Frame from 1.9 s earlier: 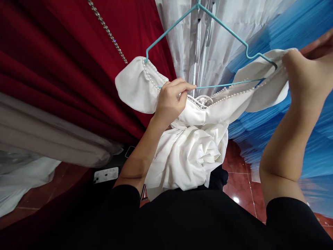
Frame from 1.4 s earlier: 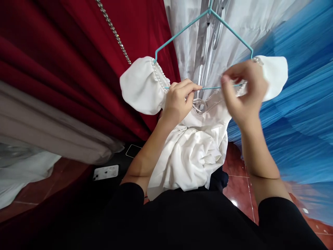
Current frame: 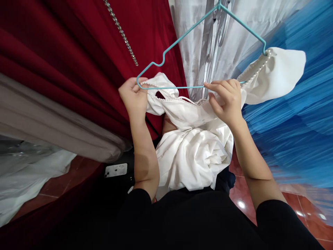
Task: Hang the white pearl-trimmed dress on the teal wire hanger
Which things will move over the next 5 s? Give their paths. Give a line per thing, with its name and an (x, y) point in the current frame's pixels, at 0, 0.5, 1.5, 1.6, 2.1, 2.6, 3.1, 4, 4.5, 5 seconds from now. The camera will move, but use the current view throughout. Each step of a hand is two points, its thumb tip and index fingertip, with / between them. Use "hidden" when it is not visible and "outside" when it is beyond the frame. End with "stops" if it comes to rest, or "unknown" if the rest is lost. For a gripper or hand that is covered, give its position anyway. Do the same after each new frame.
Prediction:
white pearl-trimmed dress: (197, 129) (201, 134) (199, 134) (199, 134) (201, 138) (200, 138) (192, 137) (198, 134) (203, 130) (200, 129)
teal wire hanger: (213, 51) (212, 50) (208, 51) (205, 51) (217, 51) (216, 51) (216, 51) (216, 52) (213, 52) (212, 52)
left hand: (149, 79)/(145, 80) (191, 92)/(198, 93) (180, 90)/(187, 89) (180, 91)/(188, 90) (187, 92)/(196, 90) (169, 102)/(160, 100) (130, 55)/(119, 52) (201, 87)/(209, 90) (199, 90)/(211, 93) (197, 90)/(208, 93)
right hand: (210, 94)/(201, 86) (208, 96)/(200, 85) (291, 51)/(293, 50) (283, 65)/(286, 67) (229, 92)/(223, 87) (223, 90)/(218, 89) (225, 90)/(219, 90) (257, 90)/(263, 88) (293, 48)/(319, 32) (259, 69)/(266, 52)

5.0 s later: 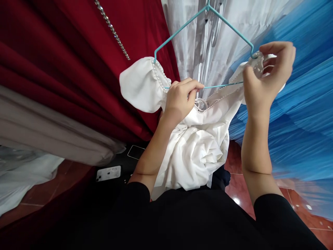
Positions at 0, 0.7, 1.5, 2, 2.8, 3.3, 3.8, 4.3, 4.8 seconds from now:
white pearl-trimmed dress: (195, 128) (196, 133) (194, 129) (196, 131) (198, 135) (197, 135) (195, 135) (196, 137) (196, 138)
teal wire hanger: (206, 51) (205, 52) (208, 51) (204, 50) (208, 51) (202, 51) (202, 50) (212, 51) (209, 51)
left hand: (191, 90)/(202, 92) (194, 90)/(203, 93) (145, 63)/(149, 59) unknown
right hand: (251, 69)/(257, 53) (197, 93)/(196, 84) (203, 94)/(195, 87) (204, 95)/(194, 89) (231, 81)/(233, 66) (261, 62)/(258, 58) (278, 75)/(280, 78) (226, 93)/(225, 91) (211, 91)/(205, 82)

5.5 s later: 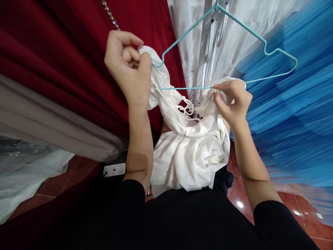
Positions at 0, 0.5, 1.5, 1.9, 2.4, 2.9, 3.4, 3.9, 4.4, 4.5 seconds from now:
white pearl-trimmed dress: (191, 135) (198, 135) (199, 128) (197, 129) (196, 130) (196, 128) (195, 128) (197, 129) (199, 135) (201, 136)
teal wire hanger: (215, 51) (216, 51) (210, 52) (210, 52) (212, 52) (214, 51) (214, 51) (212, 52) (208, 51) (209, 51)
left hand: (149, 41)/(139, 47) (202, 87)/(209, 89) (193, 91)/(205, 91) (192, 92)/(204, 91) (185, 83)/(194, 82) (138, 65)/(138, 55) (135, 57)/(140, 54) (135, 89)/(137, 80) (175, 101)/(174, 103) (190, 97)/(188, 101)
right hand: (217, 91)/(213, 91) (215, 93)/(214, 93) (303, 56)/(305, 61) (252, 56)/(253, 52) (205, 94)/(199, 85) (208, 94)/(200, 89) (209, 94)/(200, 90) (207, 96)/(199, 88) (204, 96)/(197, 86) (203, 96)/(196, 86)

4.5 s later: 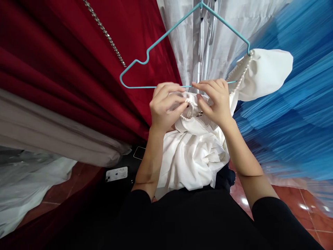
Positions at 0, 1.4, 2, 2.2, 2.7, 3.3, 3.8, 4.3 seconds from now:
white pearl-trimmed dress: (198, 135) (198, 136) (197, 136) (195, 137) (192, 135) (195, 136) (193, 135) (197, 127)
teal wire hanger: (199, 50) (201, 50) (206, 50) (207, 50) (207, 51) (208, 50) (205, 50) (203, 51)
left hand: (184, 97)/(183, 102) (184, 90)/(190, 88) (170, 96)/(174, 92) (146, 99)/(143, 99) (130, 72)/(130, 63) (170, 60)/(169, 58) (187, 89)/(198, 92) (185, 92)/(198, 91)
right hand: (198, 95)/(190, 86) (219, 104)/(216, 103) (206, 97)/(200, 95) (206, 97)/(199, 96) (206, 98)/(202, 97) (206, 97)/(202, 97) (225, 98)/(225, 97) (302, 45)/(314, 43)

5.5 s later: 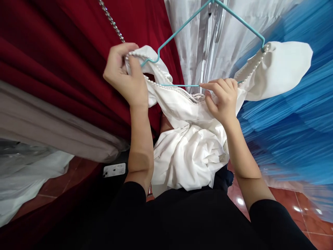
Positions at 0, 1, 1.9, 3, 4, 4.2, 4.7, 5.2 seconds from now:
white pearl-trimmed dress: (194, 127) (199, 133) (197, 135) (188, 136) (195, 137) (194, 136) (197, 128) (196, 129)
left hand: (127, 57)/(131, 49) (183, 92)/(190, 88) (185, 90)/(190, 87) (127, 69)/(120, 78) (199, 87)/(207, 89) (196, 86)/(206, 89) (194, 88)/(204, 91) (195, 89)/(206, 90)
right hand: (206, 93)/(198, 88) (230, 77)/(234, 59) (274, 89)/(274, 88) (219, 90)/(220, 87) (214, 94)/(215, 91) (222, 101)/(223, 99) (304, 62)/(307, 64) (258, 55)/(263, 47)

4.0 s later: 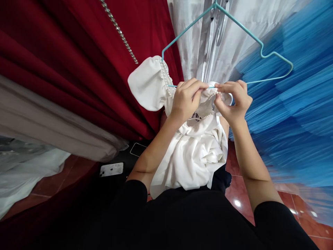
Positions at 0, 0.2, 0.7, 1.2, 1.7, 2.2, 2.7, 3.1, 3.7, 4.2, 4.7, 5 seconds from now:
white pearl-trimmed dress: (195, 137) (194, 136) (197, 128) (196, 130) (195, 132) (194, 129) (193, 130) (195, 135) (197, 133) (198, 133) (197, 136) (198, 137)
teal wire hanger: (214, 50) (212, 49) (211, 50) (211, 50) (213, 50) (211, 52) (205, 50) (206, 49) (212, 50) (210, 49) (213, 49) (213, 50)
left hand: (200, 88)/(208, 90) (197, 87)/(207, 90) (196, 89)/(205, 92) (196, 90)/(207, 91) (199, 91)/(204, 95) (149, 60)/(155, 52) (158, 75)/(159, 66) (188, 92)/(194, 89) (189, 93)/(192, 90) (186, 92)/(190, 89) stops
right hand: (214, 95)/(215, 93) (222, 102)/(223, 100) (302, 67)/(305, 68) (258, 58)/(264, 51) (202, 98)/(197, 84) (204, 96)/(196, 90) (202, 95)/(192, 89) (203, 94)/(192, 88) (252, 65)/(262, 49) (293, 52)/(294, 46) (250, 96)/(249, 94) (213, 93)/(211, 88)

